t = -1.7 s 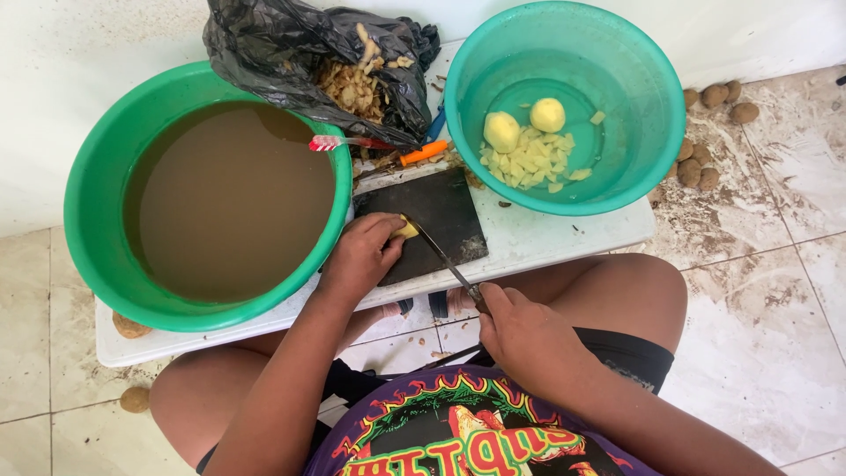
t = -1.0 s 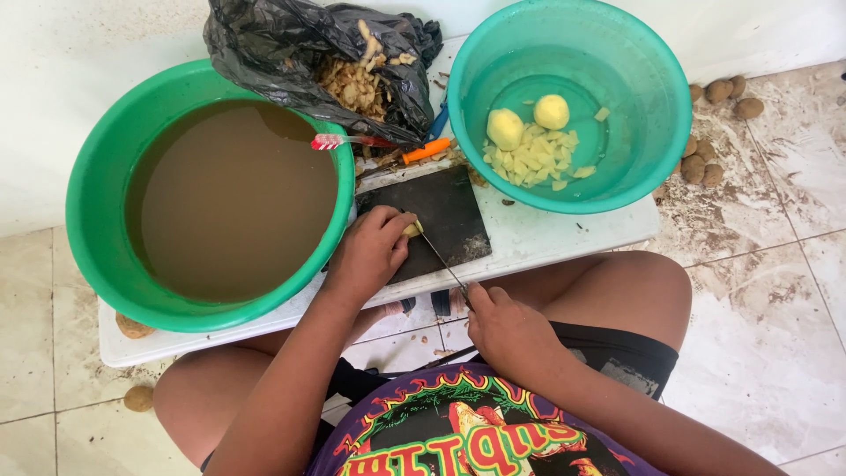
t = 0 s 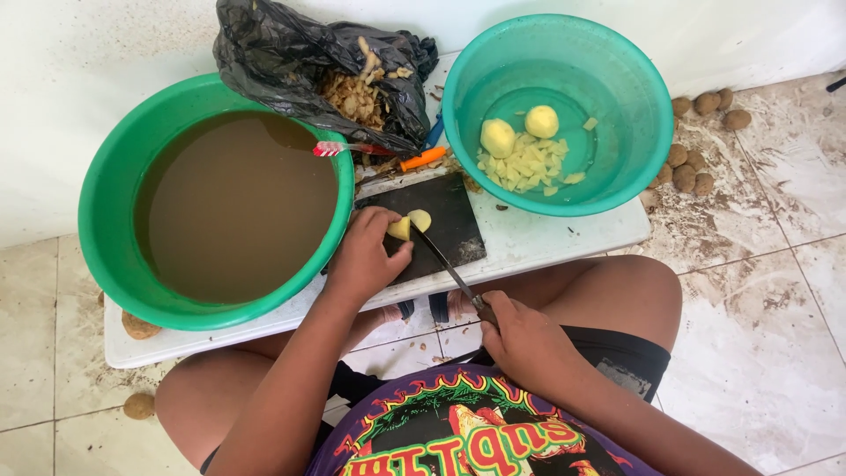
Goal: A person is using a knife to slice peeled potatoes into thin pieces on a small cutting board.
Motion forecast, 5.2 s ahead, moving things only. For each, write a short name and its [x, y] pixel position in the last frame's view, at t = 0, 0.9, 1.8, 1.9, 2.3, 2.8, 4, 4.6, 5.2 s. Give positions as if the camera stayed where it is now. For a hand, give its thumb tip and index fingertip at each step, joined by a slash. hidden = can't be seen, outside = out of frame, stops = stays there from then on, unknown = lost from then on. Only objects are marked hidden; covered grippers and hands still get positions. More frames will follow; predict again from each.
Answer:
kitchen knife with dark handle: [455, 274] [443, 267] [444, 269] [444, 269] [442, 265] [440, 267] [443, 274] stops
peeled potato piece: [398, 229] [404, 232] [404, 231] [404, 232] [406, 246] [400, 234] stops
left hand: [406, 245]/[398, 219] [400, 246]/[402, 232] [402, 243]/[404, 216] [402, 244]/[405, 224] [404, 259]/[408, 238] [394, 244]/[393, 233] stops
right hand: [484, 325]/[487, 302] [464, 312]/[470, 296] [468, 306]/[470, 293] [469, 308]/[470, 292] [472, 303]/[473, 284] [466, 313]/[469, 287] [476, 325]/[477, 302] [466, 316]/[468, 293] [466, 321]/[469, 300]

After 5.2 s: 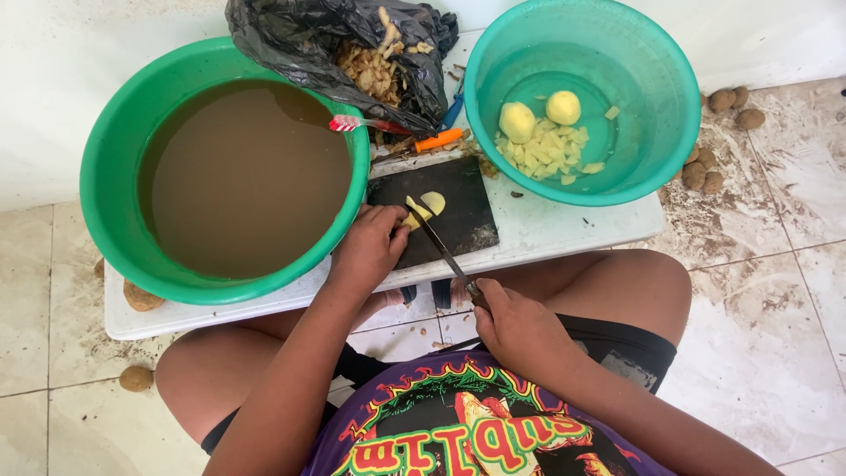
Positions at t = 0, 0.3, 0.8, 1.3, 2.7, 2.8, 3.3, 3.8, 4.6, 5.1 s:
kitchen knife with dark handle: [449, 259] [458, 269] [464, 263] [494, 254] [506, 254] [506, 253] [506, 249] [464, 253] [446, 257] [444, 259]
left hand: [403, 228]/[403, 218] [404, 228]/[402, 218] [408, 223]/[408, 215] [401, 236]/[418, 210] [419, 235]/[420, 233] [423, 231]/[425, 228] [430, 215]/[422, 207] [402, 229]/[396, 211] [404, 226]/[399, 221] [402, 226]/[398, 227]
right hand: [478, 308]/[480, 288] [490, 321]/[492, 303] [501, 318]/[503, 291] [523, 308]/[526, 276] [531, 300]/[536, 273] [530, 301]/[536, 274] [535, 301]/[539, 272] [494, 303]/[494, 278] [468, 301]/[470, 273] [473, 316]/[473, 284]

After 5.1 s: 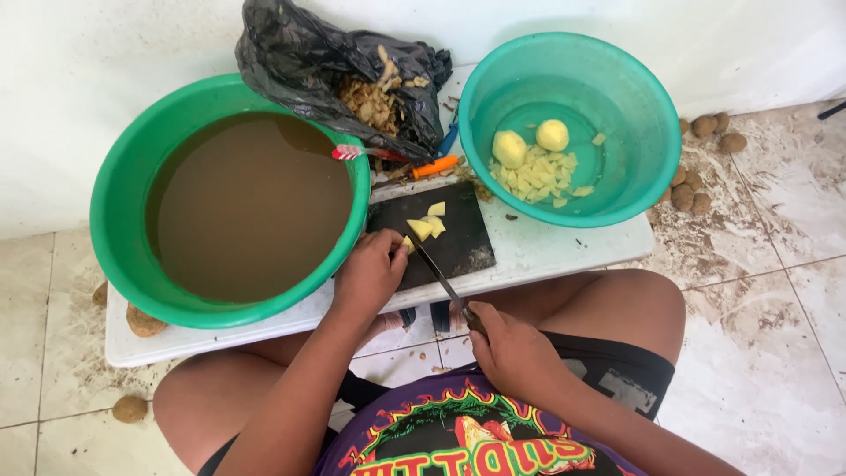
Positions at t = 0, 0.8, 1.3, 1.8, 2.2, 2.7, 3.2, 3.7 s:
left hand: [403, 248]/[398, 249] [402, 251]/[399, 247] [401, 253]/[398, 248] [400, 251]/[397, 250] [400, 251]/[398, 252] [401, 252]/[413, 237] [400, 252]/[399, 250] [399, 252]/[398, 254]

